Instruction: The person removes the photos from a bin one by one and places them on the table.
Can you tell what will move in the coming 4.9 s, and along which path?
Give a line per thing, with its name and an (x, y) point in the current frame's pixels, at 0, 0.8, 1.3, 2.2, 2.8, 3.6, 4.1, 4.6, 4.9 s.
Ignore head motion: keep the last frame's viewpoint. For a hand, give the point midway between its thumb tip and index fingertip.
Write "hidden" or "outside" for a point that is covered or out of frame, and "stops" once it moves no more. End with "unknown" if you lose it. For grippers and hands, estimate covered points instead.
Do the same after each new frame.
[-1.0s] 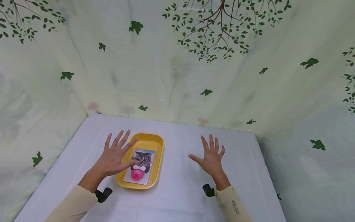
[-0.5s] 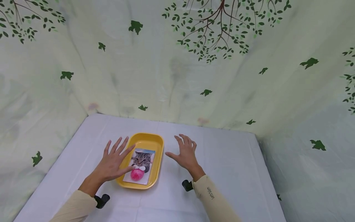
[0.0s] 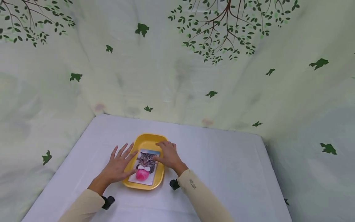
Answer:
photo of tabby cat with pink ball: (144, 167) (144, 167) (144, 167) (144, 169) (144, 169) (165, 140) (186, 144) (183, 154) (182, 155)
right hand: (149, 151) (139, 154) (141, 154) (137, 155) (137, 154) (164, 126) (182, 131) (177, 142) (177, 140)

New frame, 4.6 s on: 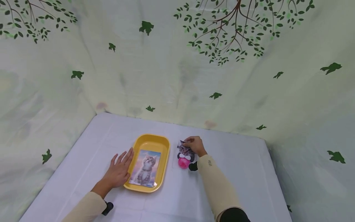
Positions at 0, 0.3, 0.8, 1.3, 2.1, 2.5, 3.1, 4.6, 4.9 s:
photo of kitten against pastel sky: (146, 168) (146, 168) (146, 168) (146, 168) (143, 169) (142, 170) (143, 170) (147, 163) (152, 152)
right hand: (178, 143) (179, 141) (168, 139) (147, 146) (142, 151) (142, 152) (140, 152) (144, 147) (151, 135)

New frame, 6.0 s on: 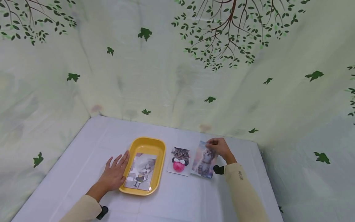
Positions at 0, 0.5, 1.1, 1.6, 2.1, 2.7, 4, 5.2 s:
photo of kitten against pastel sky: (205, 160) (204, 167) (200, 166) stops
right hand: (201, 145) (197, 152) (195, 151) (178, 146) (151, 147) (135, 152) (132, 160) (131, 162)

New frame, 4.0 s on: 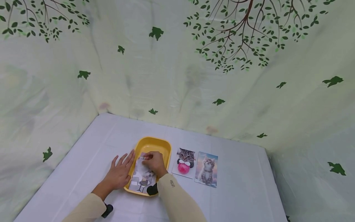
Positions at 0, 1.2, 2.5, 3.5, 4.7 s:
gray photo of cat on a chair: (143, 175) (143, 174) (201, 148) (233, 172) (231, 173)
right hand: (138, 159) (137, 161) (201, 133) (226, 158) (196, 145)

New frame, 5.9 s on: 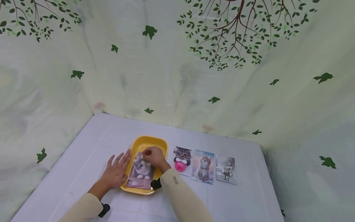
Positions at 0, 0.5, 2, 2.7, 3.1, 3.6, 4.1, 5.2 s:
mauve photo of gray and white cat: (141, 171) (141, 171) (139, 173) (139, 172) (145, 165) (162, 154) (179, 164) (173, 194)
right hand: (138, 156) (138, 159) (132, 162) (134, 160) (142, 151) (162, 137) (179, 148) (168, 177)

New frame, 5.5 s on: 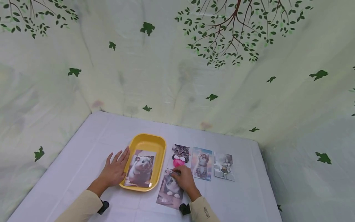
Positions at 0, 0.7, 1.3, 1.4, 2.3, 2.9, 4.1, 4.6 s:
photo of white hamster: (140, 168) (140, 168) (140, 168) (140, 168) (138, 167) (138, 167) (150, 152) (176, 154)
right hand: (167, 173) (161, 159) (139, 155) (138, 154) (134, 157) (131, 159) (149, 137) (173, 137)

